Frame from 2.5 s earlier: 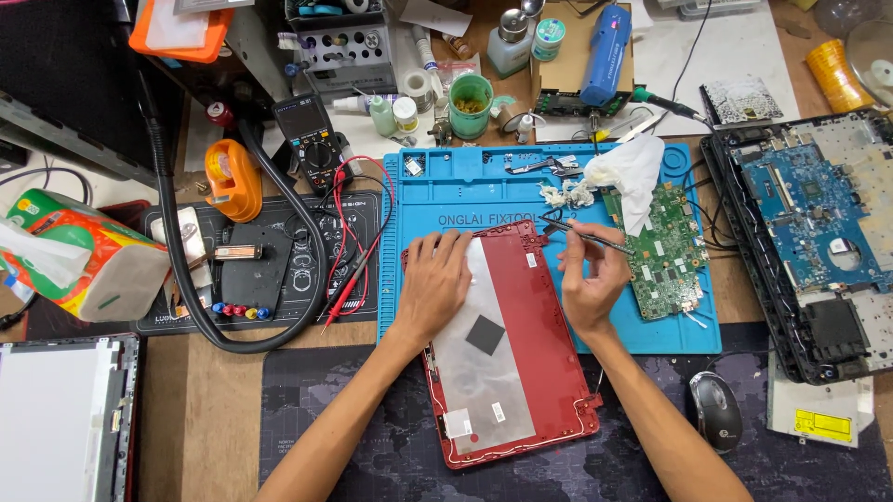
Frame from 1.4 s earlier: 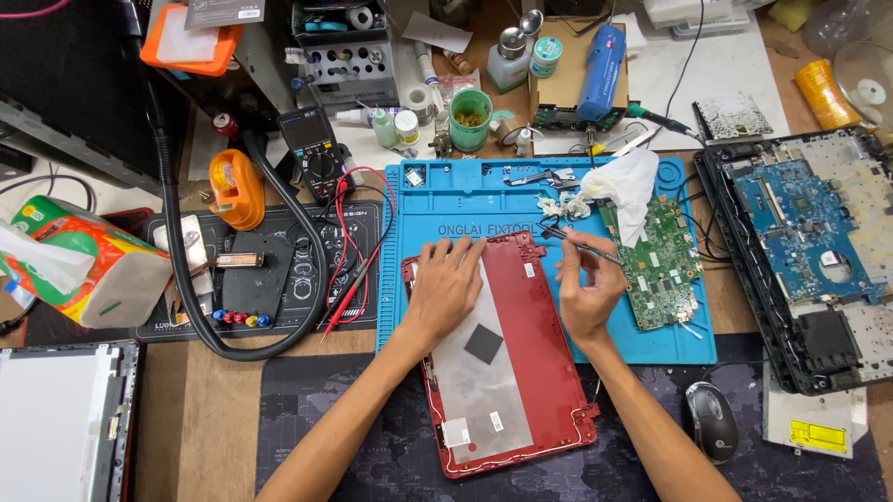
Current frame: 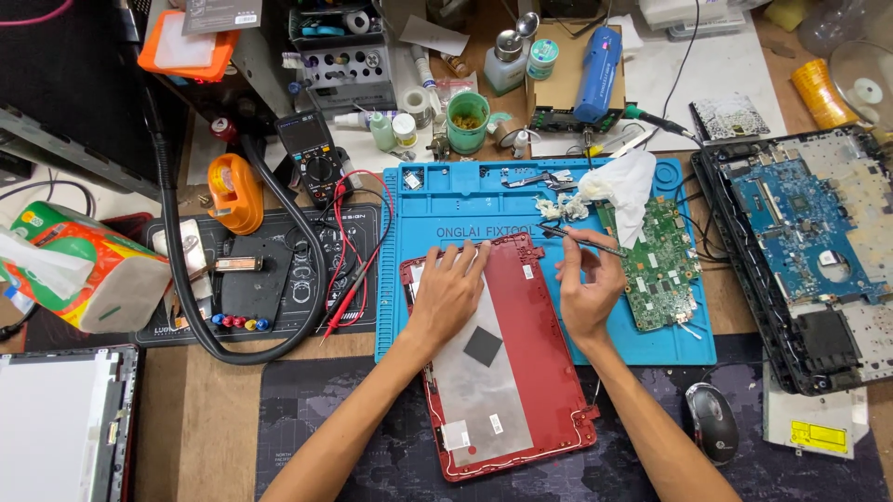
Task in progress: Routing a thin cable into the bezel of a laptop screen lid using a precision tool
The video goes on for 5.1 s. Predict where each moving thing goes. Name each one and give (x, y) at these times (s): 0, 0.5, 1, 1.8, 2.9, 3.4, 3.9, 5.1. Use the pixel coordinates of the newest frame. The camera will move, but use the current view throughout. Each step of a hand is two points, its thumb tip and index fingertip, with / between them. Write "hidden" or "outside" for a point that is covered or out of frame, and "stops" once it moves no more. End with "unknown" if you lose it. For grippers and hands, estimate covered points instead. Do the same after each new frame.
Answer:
left hand: (478, 272)/(488, 247) (480, 270)/(490, 244) (486, 267)/(494, 244) (489, 262)/(501, 242) stops

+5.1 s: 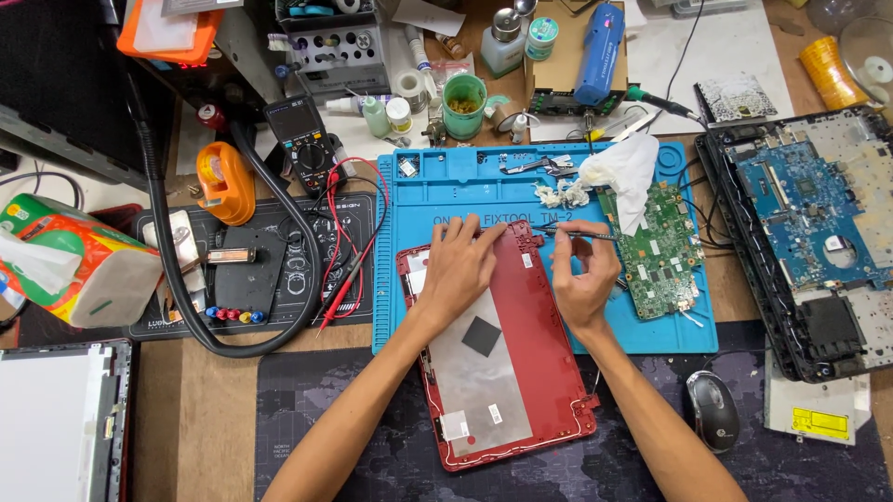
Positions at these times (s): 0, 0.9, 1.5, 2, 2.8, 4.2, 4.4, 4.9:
red laptop screen lid: (495, 347) (495, 347) (495, 347) (495, 347) (495, 347) (475, 369) stops
metal tweezers: (582, 234) (575, 236) (571, 237) (578, 235) (579, 232) (561, 227) (551, 233) (542, 246)
thin black cable with connector: (546, 229) (537, 219) (533, 217) (539, 221) (537, 235) (421, 247) stops
left hand: (489, 246)/(504, 230) (493, 252)/(508, 231) (497, 254)/(510, 233) (495, 254)/(509, 229) (511, 248)/(509, 226) (452, 244)/(456, 257) stops
right hand: (566, 232)/(562, 229) (561, 228)/(552, 226) (557, 229)/(547, 228) (561, 230)/(556, 229) (564, 231)/(560, 229) (548, 231)/(536, 237) (539, 245)/(551, 260) (548, 262)/(556, 270)

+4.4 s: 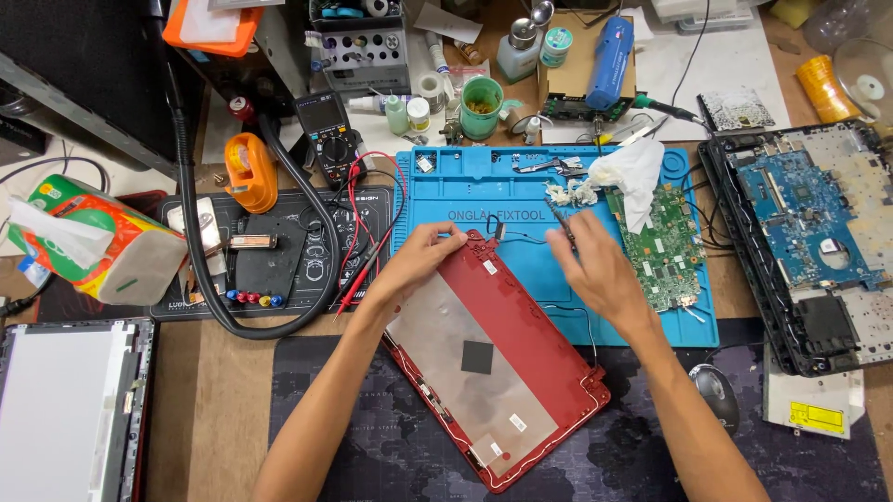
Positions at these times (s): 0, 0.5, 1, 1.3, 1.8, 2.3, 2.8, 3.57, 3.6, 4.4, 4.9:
red laptop screen lid: (487, 356) (488, 354) (531, 322) (534, 313) (533, 315) (532, 314) (521, 307) stops
metal tweezers: (564, 226) (552, 241) (587, 183) (547, 191) (515, 175) (563, 196) (559, 224) (572, 210) (567, 211) (497, 227) (493, 228)
thin black cable with connector: (495, 226) (495, 226) (495, 226) (495, 226) (495, 226) (495, 226) (495, 226) (495, 226) (495, 226) (495, 226) (432, 223)
left hand: (468, 237)/(471, 249) (468, 238)/(469, 249) (453, 234)/(461, 244) (437, 244)/(444, 257) (438, 249)/(433, 265) (440, 244)/(431, 264) (426, 245)/(417, 264) (428, 266)/(419, 257) (428, 266)/(419, 255) (428, 265)/(424, 250) (428, 265)/(425, 249)
right hand: (552, 237)/(562, 252) (558, 257)/(566, 264) (566, 191)/(583, 210) (533, 194)/(539, 211) (504, 182)/(514, 194) (534, 196)/(554, 224) (536, 232)/(543, 239) (571, 202)/(551, 216) (569, 201)/(545, 215) (482, 234)/(476, 218) (481, 236)/(478, 224)

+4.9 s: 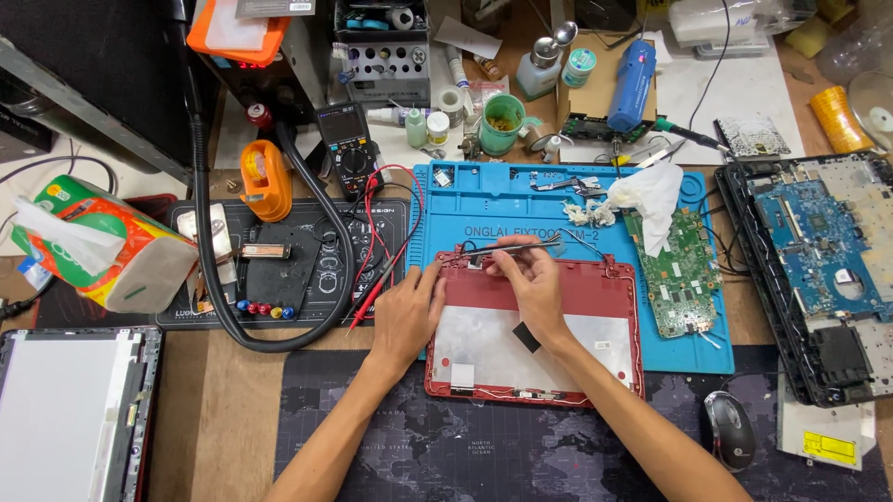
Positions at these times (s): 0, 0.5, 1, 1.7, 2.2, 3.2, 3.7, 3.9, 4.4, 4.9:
thin black cable with connector: (470, 251) (478, 247) (486, 248) (494, 248) (509, 248) (497, 243) (485, 247) (489, 245) (494, 246) (497, 240)

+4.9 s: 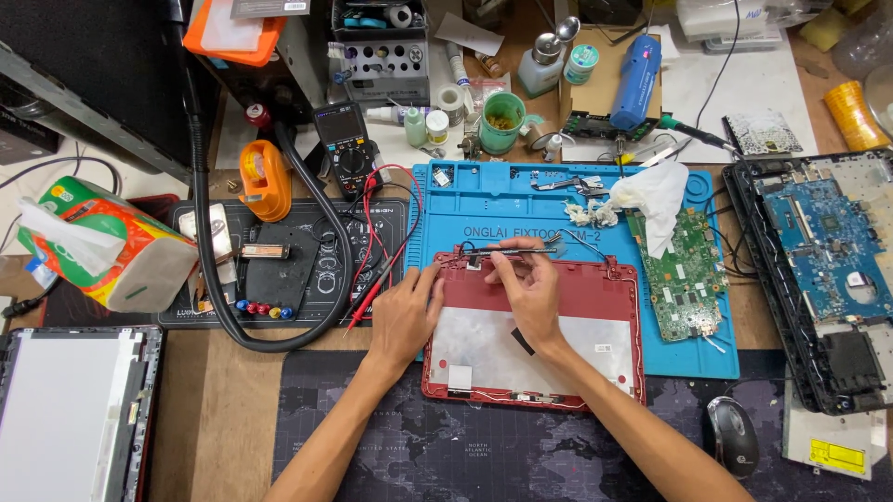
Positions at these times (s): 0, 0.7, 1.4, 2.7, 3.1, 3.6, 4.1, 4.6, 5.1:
thin black cable with connector: (469, 252) (471, 259) (471, 269) (469, 264) (470, 266) (471, 267) (470, 271) (468, 274) (471, 267)

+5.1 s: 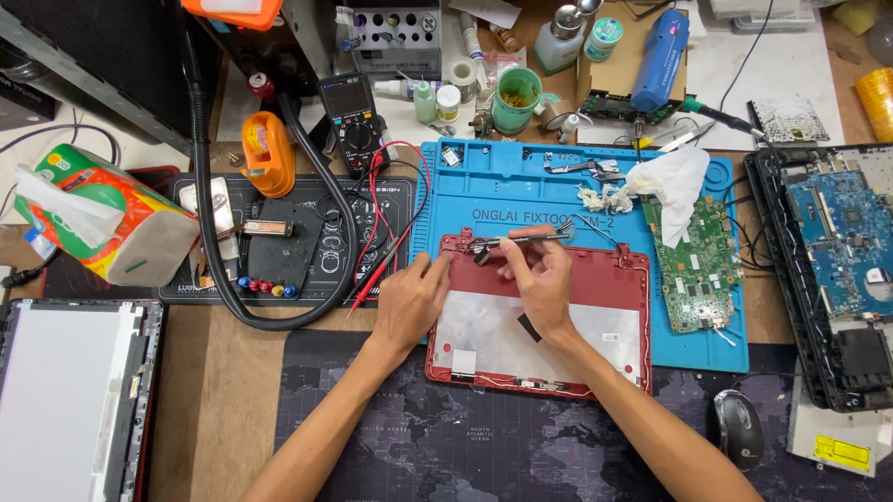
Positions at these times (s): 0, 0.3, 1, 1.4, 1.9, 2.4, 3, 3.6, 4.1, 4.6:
left hand: (444, 269)/(452, 258) (446, 269)/(448, 261) (448, 271)/(459, 253) (450, 275)/(463, 254) (450, 275)/(464, 257) (453, 275)/(467, 253) stops
right hand: (504, 243)/(506, 237) (502, 243)/(505, 238) (501, 245)/(503, 240) (501, 245)/(503, 239) (500, 245)/(502, 239) (501, 245)/(501, 239) (501, 243)/(501, 238) (506, 241)/(508, 235) (519, 239)/(523, 233) (523, 238)/(527, 232)

